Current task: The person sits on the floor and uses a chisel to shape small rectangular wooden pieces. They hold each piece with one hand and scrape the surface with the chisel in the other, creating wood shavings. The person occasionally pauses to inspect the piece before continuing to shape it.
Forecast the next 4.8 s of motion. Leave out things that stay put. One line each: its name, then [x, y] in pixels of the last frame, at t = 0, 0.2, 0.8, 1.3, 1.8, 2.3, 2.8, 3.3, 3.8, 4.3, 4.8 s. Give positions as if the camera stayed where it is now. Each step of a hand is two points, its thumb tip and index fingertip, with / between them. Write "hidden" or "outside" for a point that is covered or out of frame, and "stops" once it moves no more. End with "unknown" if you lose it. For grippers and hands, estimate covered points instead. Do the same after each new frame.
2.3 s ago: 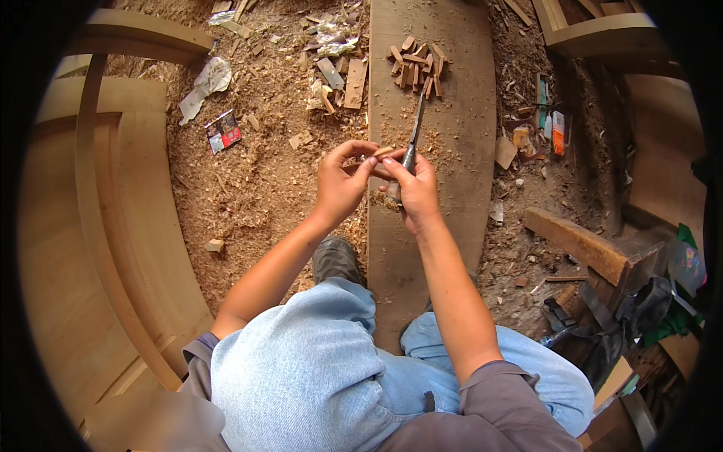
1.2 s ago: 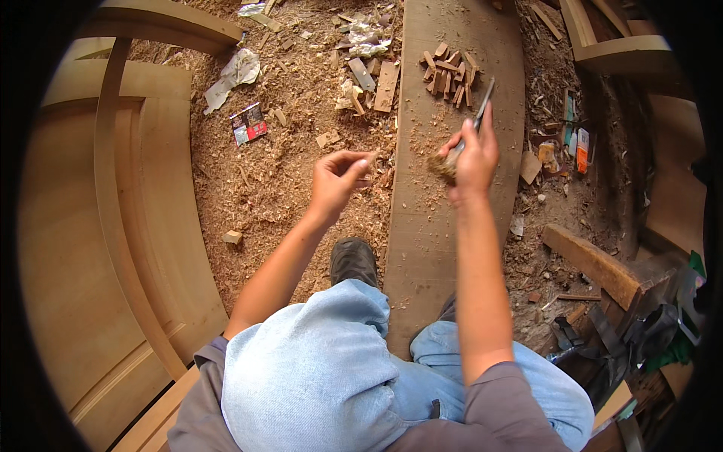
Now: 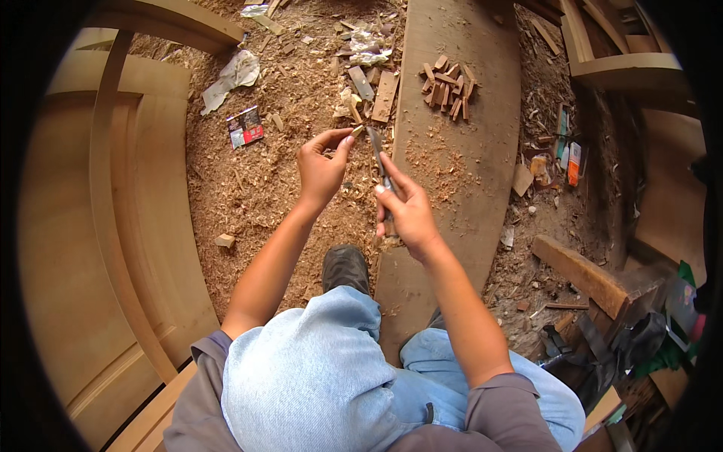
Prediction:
metal chisel with frayed handle: [384, 181] [377, 183] [408, 169] [459, 137] [417, 56] [563, 138] [597, 141] [570, 129] [571, 123] [614, 123] [618, 155]
small thin wooden piece: [356, 132] [358, 131] [354, 131] [358, 129] [286, 123] [244, 57] [56, 115] [645, 104] outside [565, 10] [572, 45]
left hand: [349, 138]/[350, 131] [351, 140]/[354, 132] [348, 138]/[353, 134] [347, 125]/[357, 127] [288, 91]/[292, 91] [218, 50]/[235, 51] unknown
right hand: [375, 190]/[381, 158] [370, 195]/[373, 164] [400, 177]/[409, 145] [447, 138]/[458, 114] [434, 84]/[405, 48] [566, 160]/[534, 101] [603, 167]/[582, 114] [572, 141]/[559, 103] [568, 131]/[563, 96] [618, 140]/[602, 89] [625, 180]/[601, 108]

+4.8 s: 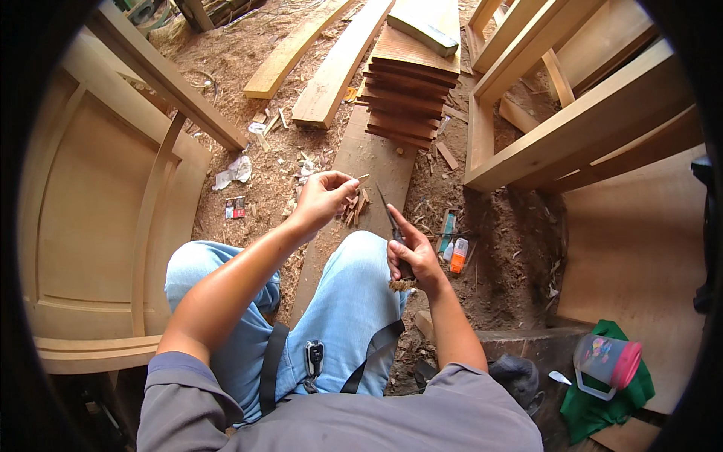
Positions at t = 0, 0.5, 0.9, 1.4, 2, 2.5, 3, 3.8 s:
metal chisel with frayed handle: [395, 233] [376, 235] [401, 237] [376, 243] [375, 240] [393, 242] [374, 247] [379, 248]
small thin wooden piece: [360, 179] [357, 184] [328, 191] [345, 202] [345, 196] [335, 195] [341, 204] [342, 203]
left hand: [357, 182]/[356, 188] [352, 196]/[349, 197] [329, 195]/[328, 200] [341, 207]/[341, 209] [344, 204]/[342, 206] [333, 198]/[334, 203] [342, 211]/[340, 213] [337, 209]/[336, 209]
right hand: [390, 245]/[389, 208] [389, 232]/[385, 215] [403, 234]/[403, 206] [376, 255]/[368, 225] [383, 238]/[380, 213] [391, 249]/[387, 218] [376, 254]/[368, 226] [379, 255]/[369, 226]

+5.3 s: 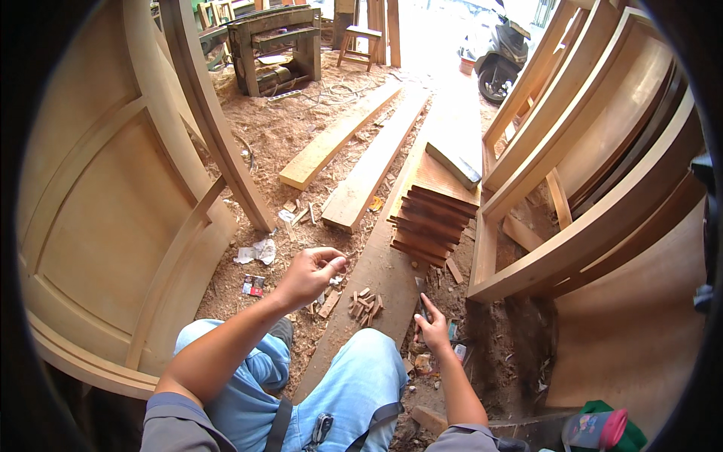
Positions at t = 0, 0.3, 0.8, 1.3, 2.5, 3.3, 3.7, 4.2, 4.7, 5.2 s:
metal chisel with frayed handle: [425, 311] [417, 317] [409, 313] [408, 314] [328, 286] [312, 281] [351, 287] [318, 282] [377, 281] [315, 284]
small thin wooden piece: [347, 260] [345, 255] [357, 277] [355, 263] [316, 241] [301, 238] [308, 254] [303, 238] [325, 268] [300, 242]
left hand: [342, 260]/[346, 264] [339, 257]/[341, 263] [352, 278]/[357, 281] [356, 260]/[355, 269] [311, 241]/[310, 239] [298, 242]/[297, 240] [295, 251]/[296, 248] [300, 240]/[299, 239] [316, 268]/[317, 266] [297, 245]/[296, 241]
right hand: [415, 317]/[422, 295] [408, 323]/[413, 304] [403, 323]/[406, 300] [400, 324]/[405, 301] [320, 293]/[329, 266] [309, 285]/[311, 263] [350, 273]/[359, 265] [314, 289]/[316, 266] [376, 269]/[388, 260] [311, 289]/[314, 265]

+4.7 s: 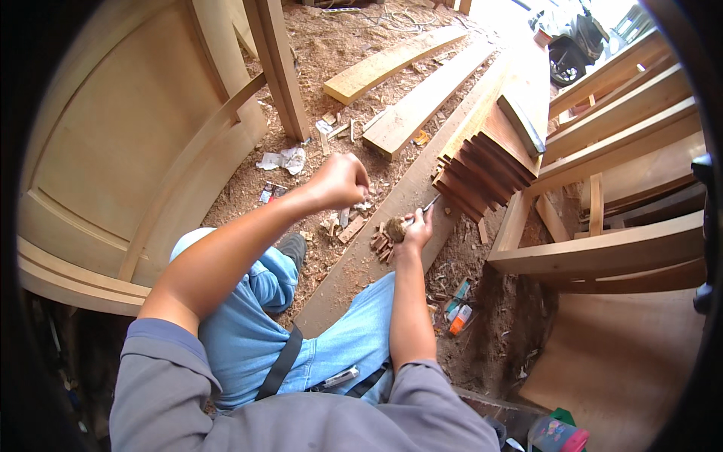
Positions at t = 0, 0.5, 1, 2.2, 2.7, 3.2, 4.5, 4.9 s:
metal chisel with frayed handle: [413, 219] [354, 207] [411, 223] [356, 212] [410, 229] [352, 210] [352, 208] [387, 216]
small thin wooden piece: [371, 192] [346, 158] [359, 178] [348, 167] [346, 166] [344, 165] [346, 159] [343, 147]
left hand: [360, 190]/[361, 188] [343, 160]/[341, 155] [343, 179]/[347, 183] [338, 166]/[341, 166] [344, 163]/[347, 163] [336, 164]/[337, 165] [342, 161]/[340, 162] [339, 145]/[339, 149]
right hand: [416, 206]/[430, 200] [348, 212]/[356, 186] [413, 212]/[425, 209] [359, 214]/[358, 192] [413, 214]/[425, 206] [352, 215]/[352, 192] [356, 210]/[359, 190] [388, 206]/[398, 188]

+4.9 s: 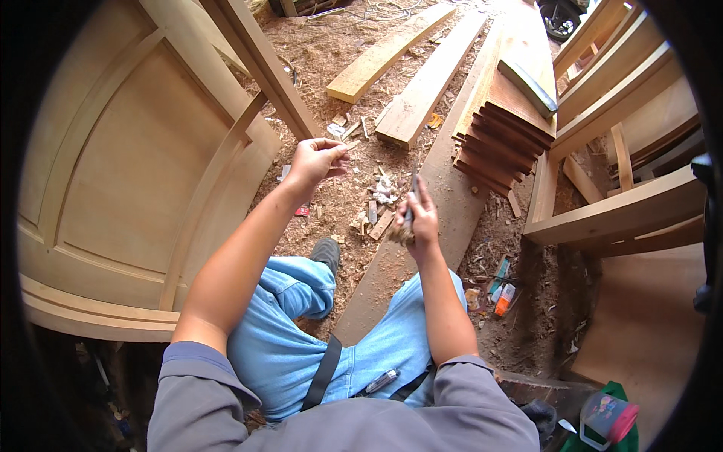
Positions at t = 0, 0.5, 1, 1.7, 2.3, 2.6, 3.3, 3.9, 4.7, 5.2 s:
metal chisel with frayed handle: [410, 206] [372, 205] [391, 204] [411, 212] [426, 209] [383, 208] [388, 204] [396, 217] [365, 208] [400, 202]
small thin wooden piece: [350, 146] [357, 159] [364, 155] [352, 159] [373, 180] [355, 163] [370, 157] [364, 172] [354, 161] [361, 159]
left hand: [347, 145]/[348, 149] [352, 163]/[352, 163] [358, 157]/[357, 157] [352, 159]/[352, 159] [361, 180]/[363, 178] [350, 162]/[351, 162] [364, 158]/[365, 160] [354, 169]/[358, 167] [350, 165]/[349, 162] [359, 158]/[359, 159]
right hand: [409, 196]/[417, 176] [374, 204]/[380, 183] [387, 205]/[391, 180] [416, 198]/[426, 182] [424, 200]/[433, 190] [381, 210]/[383, 185] [385, 208]/[389, 184] [405, 200]/[408, 193] [363, 214]/[362, 192] [399, 202]/[403, 181]

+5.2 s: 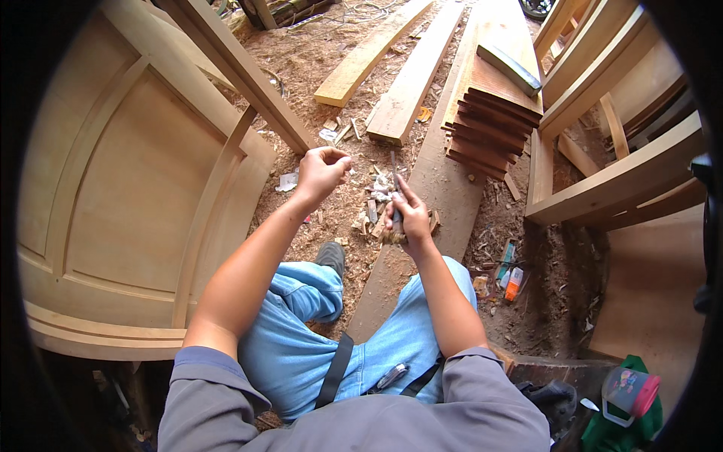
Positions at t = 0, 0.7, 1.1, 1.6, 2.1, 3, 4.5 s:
metal chisel with frayed handle: [396, 197] [423, 205] [400, 194] [406, 191] [412, 192] [447, 193] [382, 200]
small thin wooden piece: [352, 159] [367, 160] [360, 152] [382, 193] [387, 198] [381, 187] [361, 158]
left hand: [350, 158]/[350, 160] [357, 164]/[357, 162] [353, 152]/[355, 153] [377, 187]/[377, 192] [383, 201]/[380, 198] [372, 186]/[371, 184] [362, 166]/[360, 168]
right hand: [395, 197]/[397, 176] [424, 195]/[423, 191] [396, 194]/[401, 177] [391, 196]/[410, 170] [397, 194]/[420, 170] [440, 182]/[446, 170] [386, 203]/[386, 180]

